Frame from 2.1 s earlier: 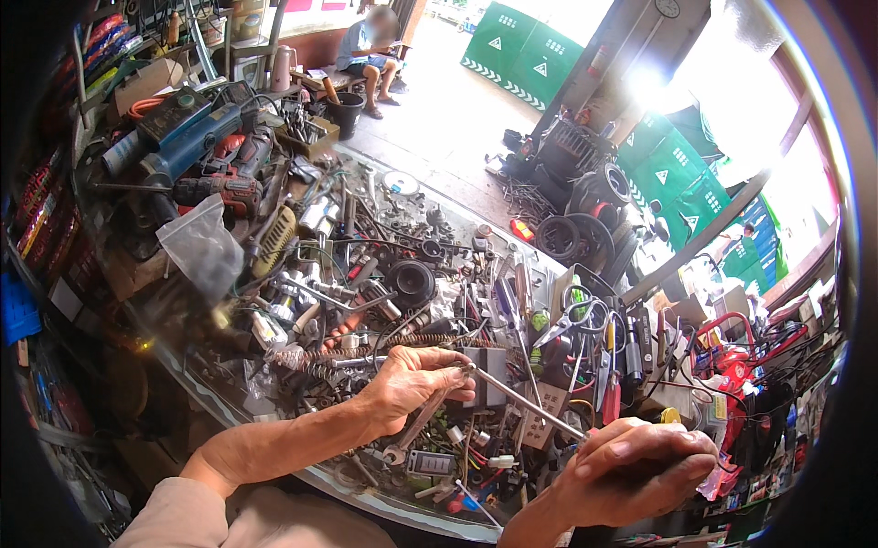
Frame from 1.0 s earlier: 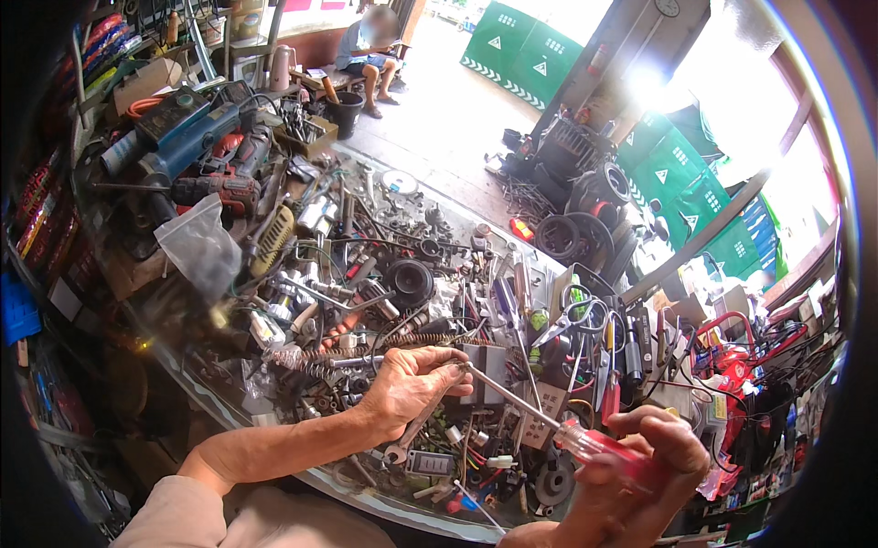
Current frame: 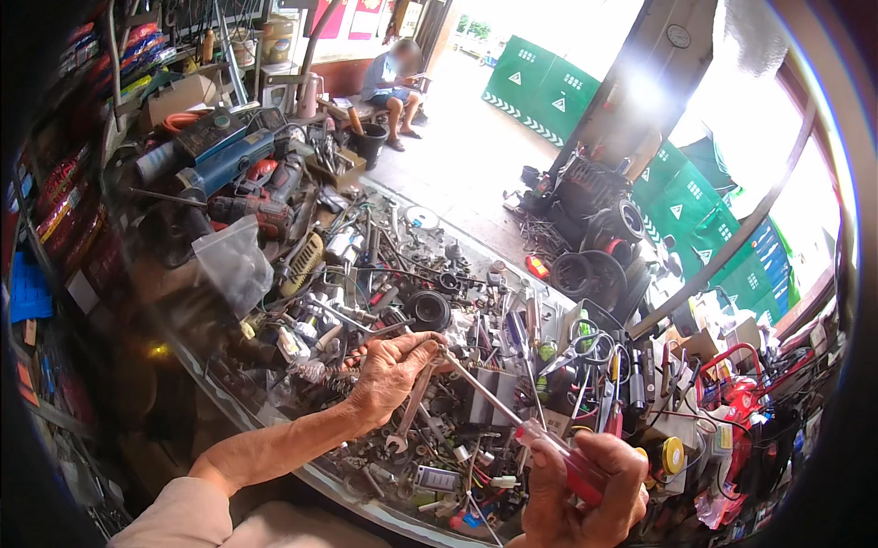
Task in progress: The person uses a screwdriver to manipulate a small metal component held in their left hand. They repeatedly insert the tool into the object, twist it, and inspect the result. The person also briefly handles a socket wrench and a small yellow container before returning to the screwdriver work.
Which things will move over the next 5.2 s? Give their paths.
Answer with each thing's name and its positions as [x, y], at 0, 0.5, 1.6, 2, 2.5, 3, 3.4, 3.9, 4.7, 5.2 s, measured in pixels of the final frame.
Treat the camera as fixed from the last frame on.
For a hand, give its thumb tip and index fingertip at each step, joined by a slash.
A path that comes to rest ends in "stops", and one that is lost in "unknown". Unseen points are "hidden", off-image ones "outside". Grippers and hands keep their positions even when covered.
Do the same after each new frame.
red-handled screwdriver: [527, 430] [507, 437] [491, 438] [496, 437] [488, 434] [496, 424] [505, 425] [497, 424] [513, 421] [506, 413]
metal combination wrench with small fastener: [416, 397] [412, 403] [413, 411] stops
left hand: [435, 346]/[446, 345] [434, 353]/[444, 351] [433, 359]/[443, 363] stops
right hand: [534, 440]/[585, 431] [536, 454]/[584, 440] [495, 455]/[542, 443] [506, 454]/[558, 437] [488, 457]/[538, 444] [516, 440]/[572, 423] [526, 432]/[574, 418] [513, 429]/[563, 423] [528, 423]/[582, 414] [509, 423]/[580, 402]

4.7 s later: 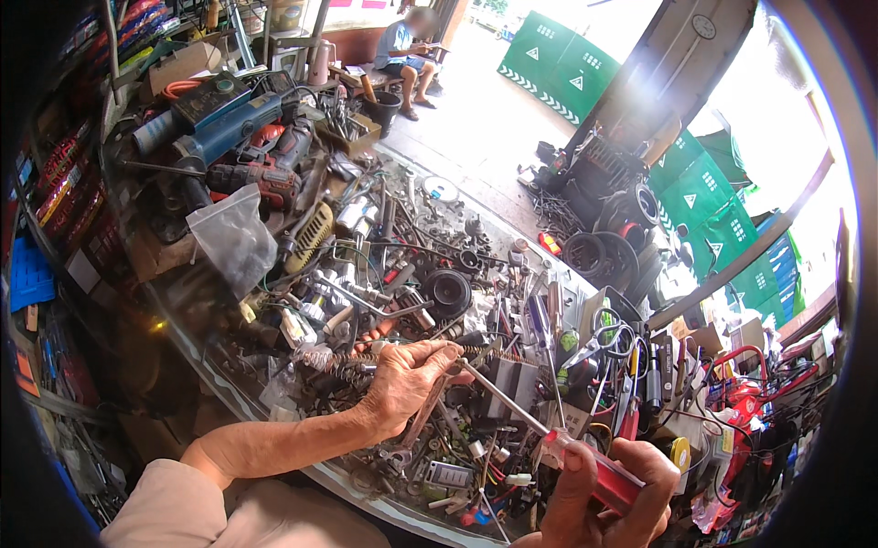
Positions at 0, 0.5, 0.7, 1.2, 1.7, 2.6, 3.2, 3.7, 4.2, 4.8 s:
red-handled screwdriver: [550, 437] [545, 430] [541, 435] [540, 439] [541, 434] [535, 441] [548, 445] [530, 433] [540, 443] [528, 439]
right hand: [567, 440]/[625, 432] [548, 442]/[627, 421] [554, 450]/[617, 430] [556, 443]/[618, 430] [544, 443]/[618, 428] [551, 457]/[621, 428] [567, 458]/[619, 438] [569, 458]/[628, 436] [569, 465]/[629, 446] [563, 475]/[616, 454]

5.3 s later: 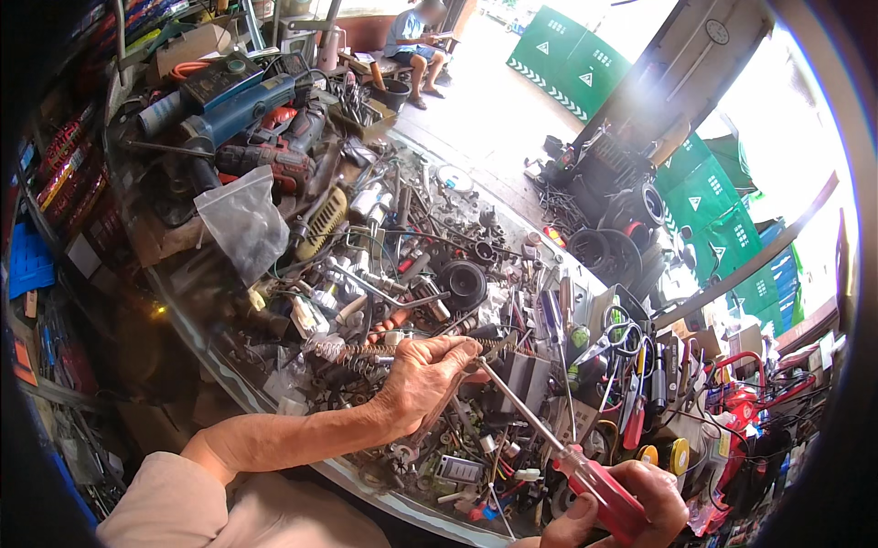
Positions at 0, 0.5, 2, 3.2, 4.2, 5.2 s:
red-handled screwdriver: [564, 453] [558, 446] [576, 436] stops
metal combination wrench with small fastener: [438, 408] [432, 407] [427, 394] [425, 383] stops
left hand: [471, 346]/[480, 349] [467, 345]/[478, 348] [453, 334]/[462, 337] [452, 321]/[464, 327] stops
right hand: [576, 480]/[646, 453] [586, 463]/[644, 446] [567, 456]/[619, 437] [589, 456]/[633, 439] [607, 460]/[658, 428] [594, 464]/[644, 434]

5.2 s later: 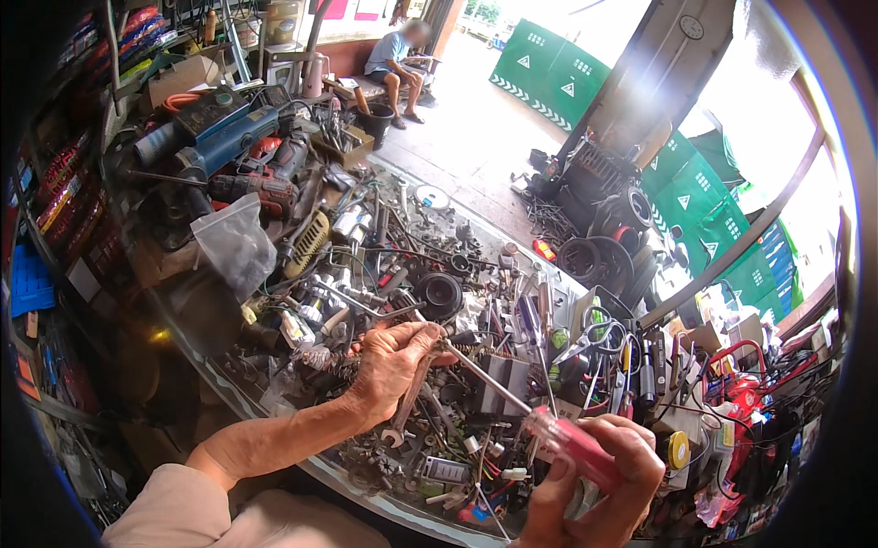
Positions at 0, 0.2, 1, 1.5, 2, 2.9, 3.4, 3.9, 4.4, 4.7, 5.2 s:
red-handled screwdriver: [532, 415] [529, 418] [533, 418] [530, 415] [538, 414] [535, 422] [531, 422] [536, 414] [570, 393] [560, 414] [565, 416]
left hand: [435, 329]/[447, 337] [433, 329]/[447, 338] [432, 327]/[443, 332] [435, 331]/[445, 336] [435, 334]/[445, 337] [439, 338]/[448, 344] [438, 339]/[449, 346] [439, 340]/[449, 348] [446, 345]/[456, 350] stops
right hand: [555, 450]/[603, 418] [552, 446]/[602, 417] [557, 446]/[624, 406] [551, 448]/[622, 405] [572, 445]/[606, 417] [554, 444]/[630, 397] [565, 448]/[621, 404] [573, 448]/[624, 403] [629, 427]/[668, 394] [623, 438]/[670, 401] [632, 440]/[678, 401]

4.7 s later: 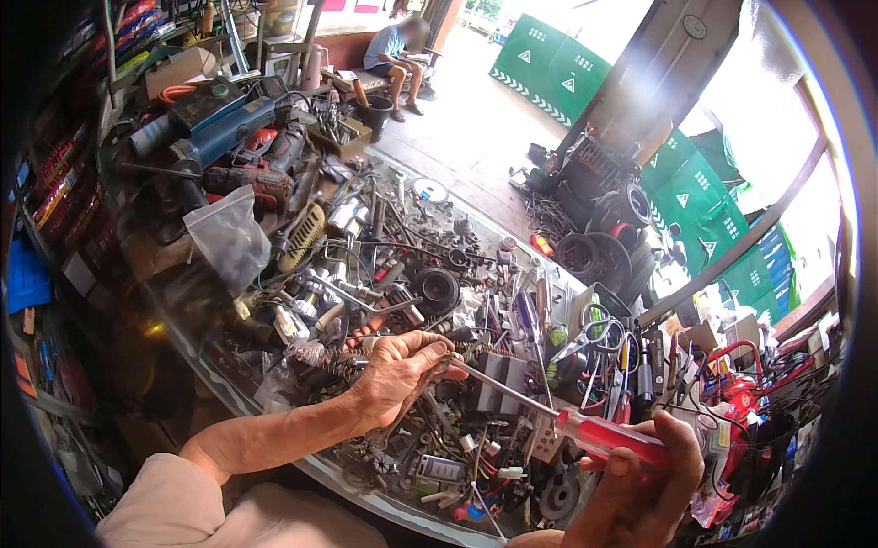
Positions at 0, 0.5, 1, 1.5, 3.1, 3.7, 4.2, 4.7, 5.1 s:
red-handled screwdriver: [561, 418] [566, 420] [566, 416] [569, 418] [582, 416] [575, 414] [552, 422] stops
right hand: [625, 443]/[673, 406] [634, 446]/[680, 406] [631, 441]/[681, 402] [643, 449]/[689, 411] [664, 434]/[697, 404] [650, 429]/[687, 403] [612, 455]/[664, 423] [620, 455]/[673, 422] [613, 448]/[666, 416]

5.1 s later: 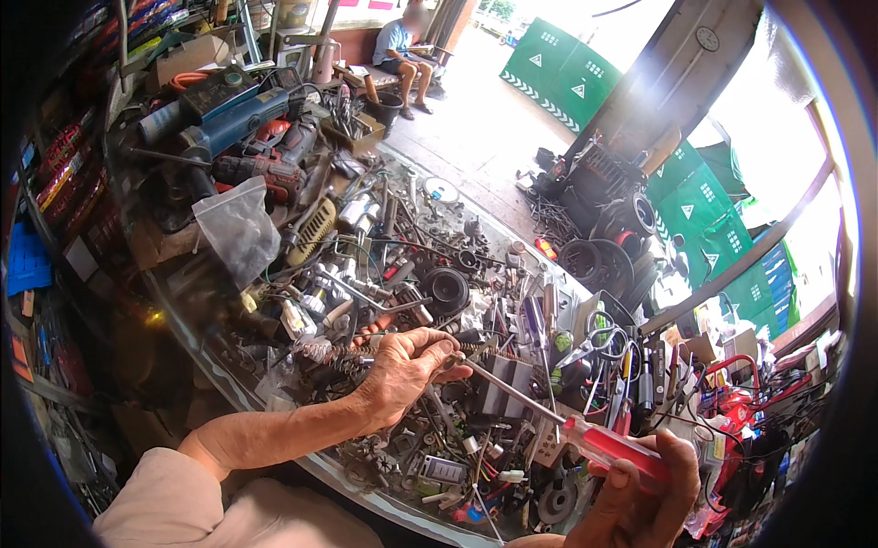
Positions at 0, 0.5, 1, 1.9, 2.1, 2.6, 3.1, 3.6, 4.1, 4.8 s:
right hand: [624, 454]/[675, 424] [626, 459]/[677, 429] [624, 456]/[673, 427] [603, 479]/[648, 450] [610, 475]/[660, 441] [625, 475]/[681, 435] [619, 467]/[677, 430] [620, 462]/[676, 426] [630, 456]/[674, 425] [614, 451]/[647, 421]

